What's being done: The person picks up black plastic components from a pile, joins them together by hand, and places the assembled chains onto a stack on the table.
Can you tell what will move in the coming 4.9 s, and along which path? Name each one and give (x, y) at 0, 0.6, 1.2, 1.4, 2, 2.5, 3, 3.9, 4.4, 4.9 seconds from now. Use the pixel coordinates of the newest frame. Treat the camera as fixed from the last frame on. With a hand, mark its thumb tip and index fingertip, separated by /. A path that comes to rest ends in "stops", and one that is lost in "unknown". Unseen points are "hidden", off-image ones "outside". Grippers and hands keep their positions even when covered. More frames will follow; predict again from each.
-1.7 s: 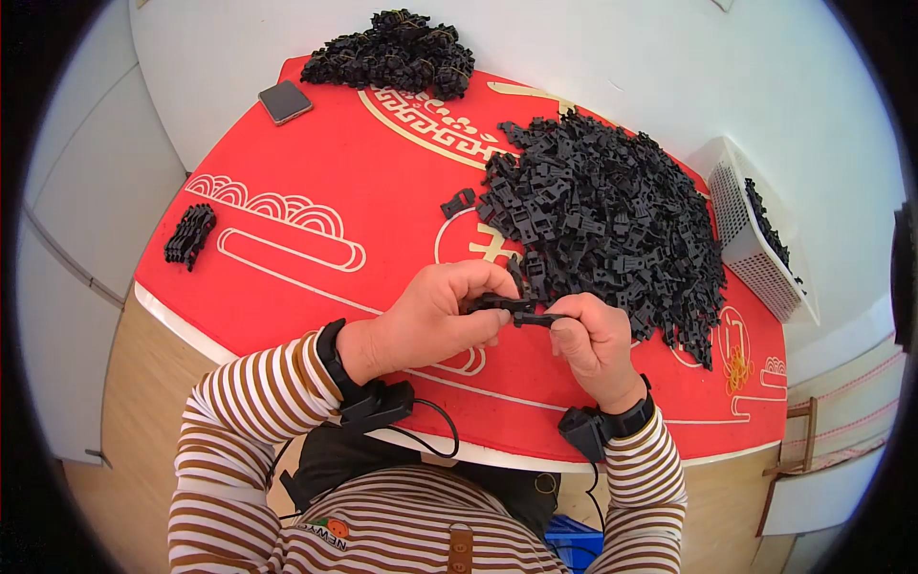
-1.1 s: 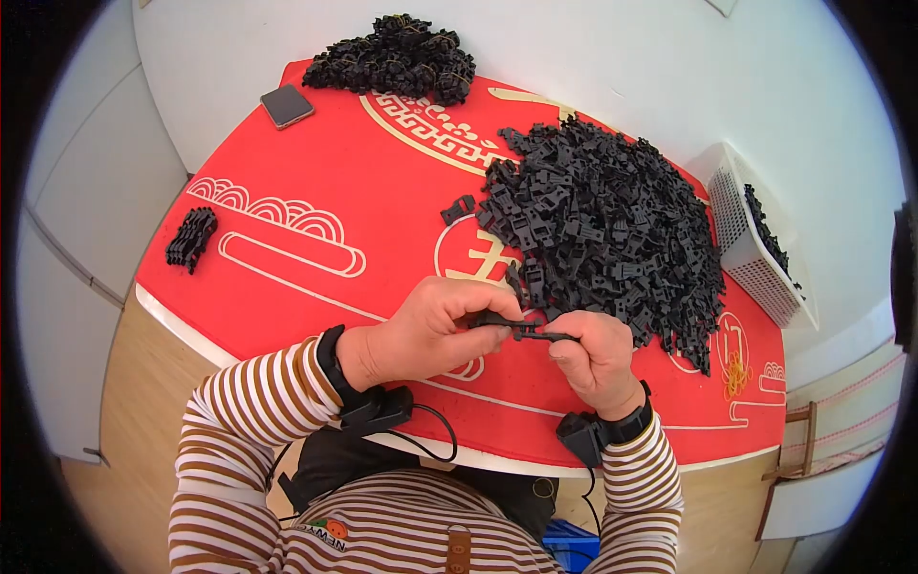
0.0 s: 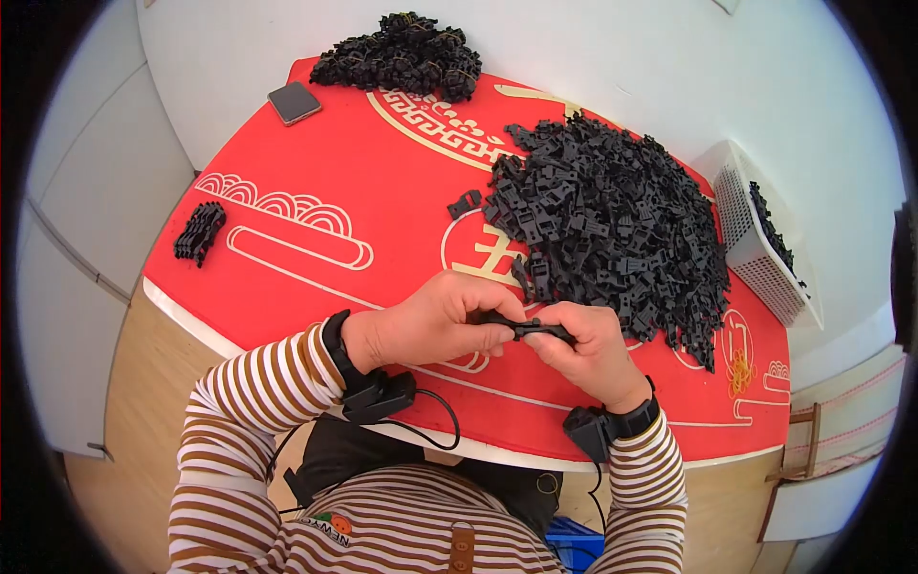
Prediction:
black plastic buckle half: (496, 320) (499, 314) (495, 311) (507, 295) (495, 295) (292, 248) hidden hidden hidden hidden
black plastic buckle half: (549, 330) (548, 323) (539, 318) (553, 309) (548, 308) (322, 237) hidden hidden hidden hidden
black plastic buckle half: (463, 204) (463, 204) (463, 204) (463, 204) (463, 204) (463, 204) (463, 204) (490, 210) (506, 258) (511, 258)
left hand: (512, 339)/(524, 328) (516, 332)/(524, 328) (505, 321)/(515, 316) (512, 307)/(523, 297) (501, 301)/(513, 298) (299, 258)/(290, 253) (207, 245)/(199, 242) (481, 221)/(479, 216) (503, 270)/(524, 258) (508, 265)/(515, 252)
right hand: (531, 339)/(529, 321) (535, 335)/(527, 322) (526, 325)/(526, 314) (537, 312)/(542, 298) (531, 315)/(538, 305) (539, 319)/(538, 291) (532, 325)/(528, 319) (573, 297)/(573, 290) (523, 283)/(520, 265) (589, 277)/(594, 257)

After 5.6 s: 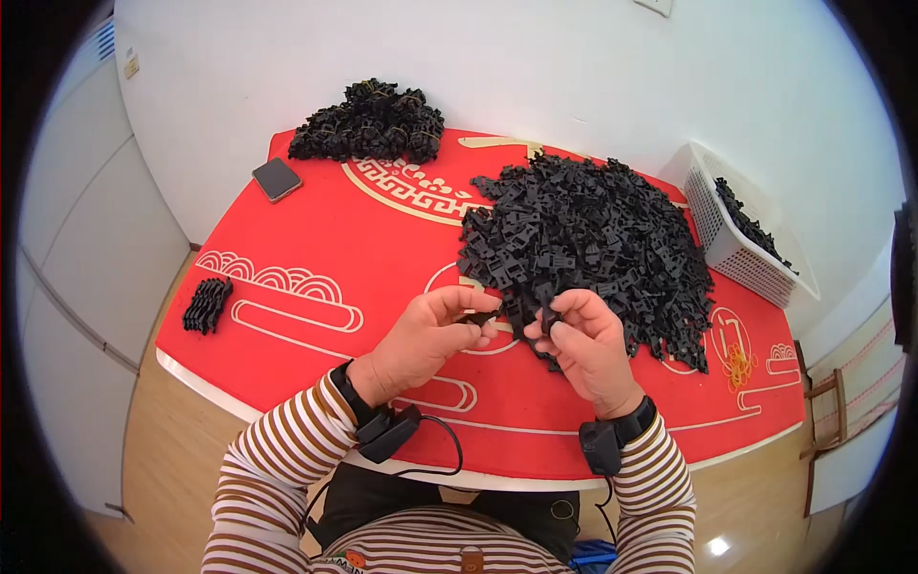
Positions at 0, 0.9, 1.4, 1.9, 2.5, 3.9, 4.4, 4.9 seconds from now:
black plastic buckle half: (480, 317) (485, 331) (486, 336) (483, 346) (485, 355) (485, 347) (483, 343) (273, 308)
black plastic buckle half: (546, 309) (530, 321) (527, 337) (512, 357) (520, 352) (535, 352) (531, 346) (281, 289)
left hand: (478, 330)/(493, 302) (494, 340)/(504, 333) (495, 346)/(505, 340) (491, 353)/(499, 345) (494, 370)/(509, 352) (496, 373)/(498, 357) (494, 360)/(497, 340) (273, 321)/(265, 320)
right hand: (557, 327)/(552, 295) (539, 333)/(545, 319) (537, 342)/(543, 324) (524, 359)/(530, 353) (529, 357)/(537, 349) (521, 355)/(527, 344) (518, 346)/(521, 343) (520, 349)/(518, 328)

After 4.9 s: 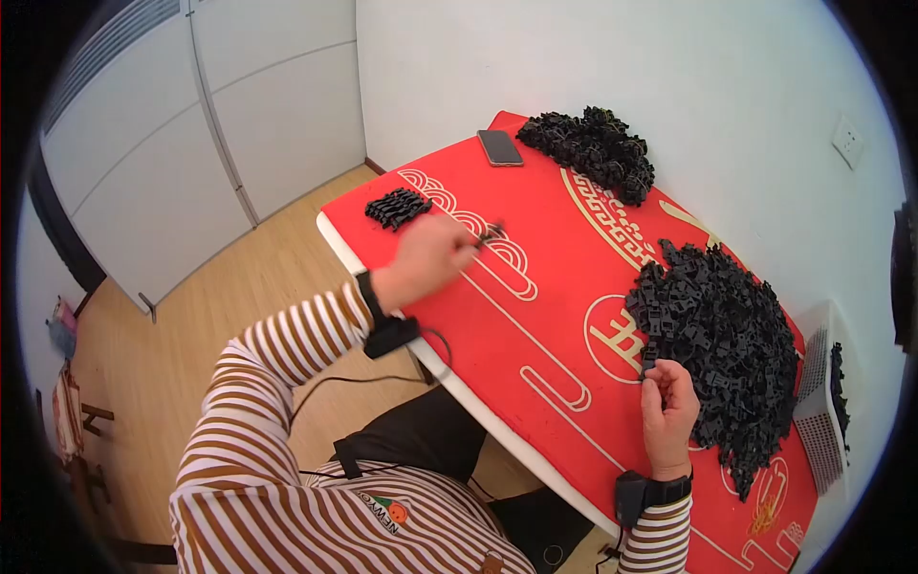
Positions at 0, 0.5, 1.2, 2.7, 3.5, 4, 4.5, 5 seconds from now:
left hand: (471, 252)/(463, 248) (411, 226)/(404, 219) (455, 224)/(469, 191) (643, 368)/(641, 372) (635, 383)/(641, 381) (632, 372)/(632, 374) (633, 360)/(631, 363) (631, 323)/(632, 324)
right hand: (649, 384)/(657, 366) (649, 385)/(649, 378) (654, 384)/(656, 378) (652, 386)/(654, 379) (660, 384)/(661, 375) (674, 366)/(676, 350) (656, 336)/(662, 316) (693, 335)/(703, 307)

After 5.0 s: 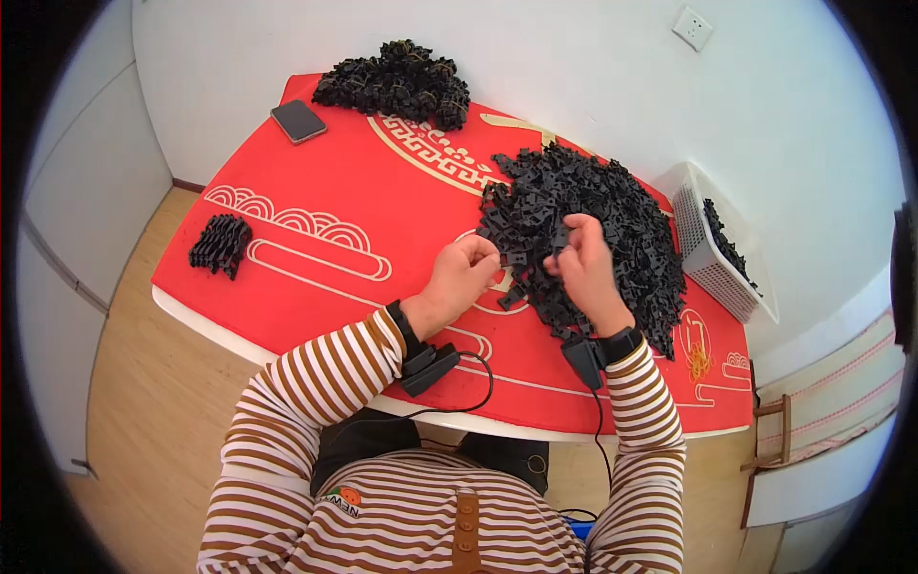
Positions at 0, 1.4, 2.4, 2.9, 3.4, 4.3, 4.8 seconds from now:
black plastic buckle half: hidden (507, 282) (519, 296) (519, 298) (515, 301) (520, 307) (516, 312)
black plastic buckle half: (561, 237) (582, 282) (549, 292) (557, 303) (551, 308) (558, 316) (554, 323)
left hand: (498, 261)/(498, 262) (510, 285)/(517, 277) (522, 300)/(522, 296) (523, 302)/(525, 296) (525, 310)/(528, 303) (523, 320)/(532, 311) (526, 325)/(530, 319)
right hand: (565, 251)/(566, 221) (576, 284)/(568, 285) (559, 301)/(544, 283) (553, 314)/(555, 297) (546, 317)/(548, 305) (551, 319)/(552, 305) (542, 325)/(547, 315)

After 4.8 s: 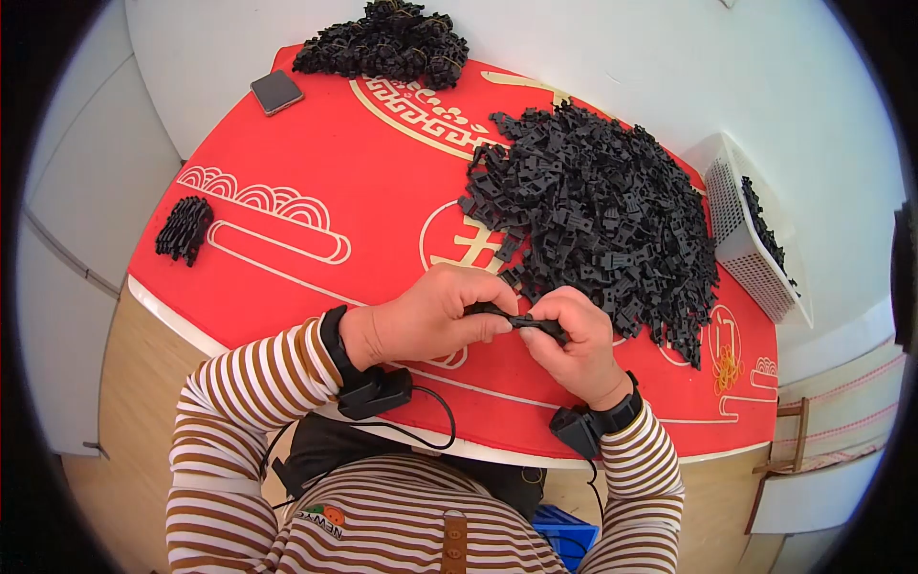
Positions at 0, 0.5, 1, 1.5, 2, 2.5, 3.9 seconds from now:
black plastic buckle half: (545, 327) (546, 314) (357, 250) hidden hidden hidden hidden
black plastic buckle half: hidden hidden (498, 287) (498, 287) (498, 287) (504, 281) (514, 274)
left hand: (504, 329)/(511, 321) (506, 320)/(511, 302) (340, 258)/(328, 254) (199, 235)/(187, 235) (306, 249)/(294, 240) (502, 292)/(489, 275) (506, 275)/(519, 281)
right hand: (529, 329)/(535, 316) (530, 315)/(535, 305) (536, 319)/(539, 288) (531, 322)/(524, 314) (574, 287)/(572, 278) (586, 284)/(583, 275) (575, 273)/(568, 257)

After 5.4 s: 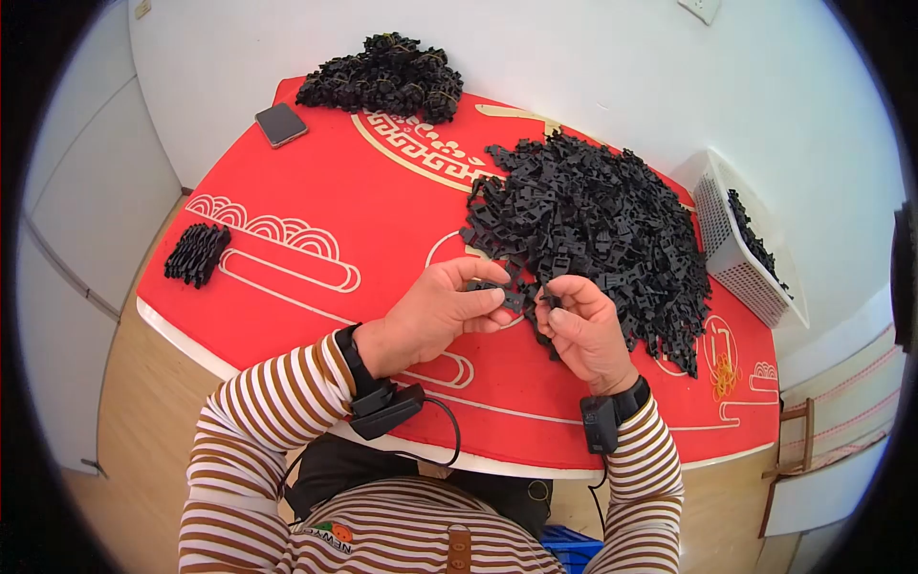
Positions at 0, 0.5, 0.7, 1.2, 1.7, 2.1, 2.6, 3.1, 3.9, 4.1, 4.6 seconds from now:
black plastic buckle half: (498, 294) (497, 297) (499, 298) (506, 303) (506, 295) (510, 301) (509, 306) (504, 309) (494, 305) (490, 321) hidden
black plastic buckle half: (549, 300) (540, 314) (540, 313) (543, 321) (544, 318) (546, 321) (548, 322) (550, 318) (542, 319) (525, 322) (214, 246)
left hand: (498, 292)/(503, 280) (499, 301)/(513, 284) (500, 304)/(514, 287) (511, 314)/(525, 298) (506, 307)/(518, 288) (508, 310)/(520, 294) (502, 315)/(517, 301) (516, 323)/(523, 303) (502, 320)/(510, 304) (483, 329)/(488, 319) (208, 262)/(203, 254)
right hand: (555, 312)/(550, 282) (533, 330)/(531, 309) (531, 327)/(530, 306) (537, 327)/(543, 315) (538, 325)/(542, 307) (537, 328)/(554, 316) (541, 328)/(557, 315) (541, 322)/(543, 306) (531, 318)/(535, 310) (519, 327)/(519, 311) (526, 319)/(525, 299)

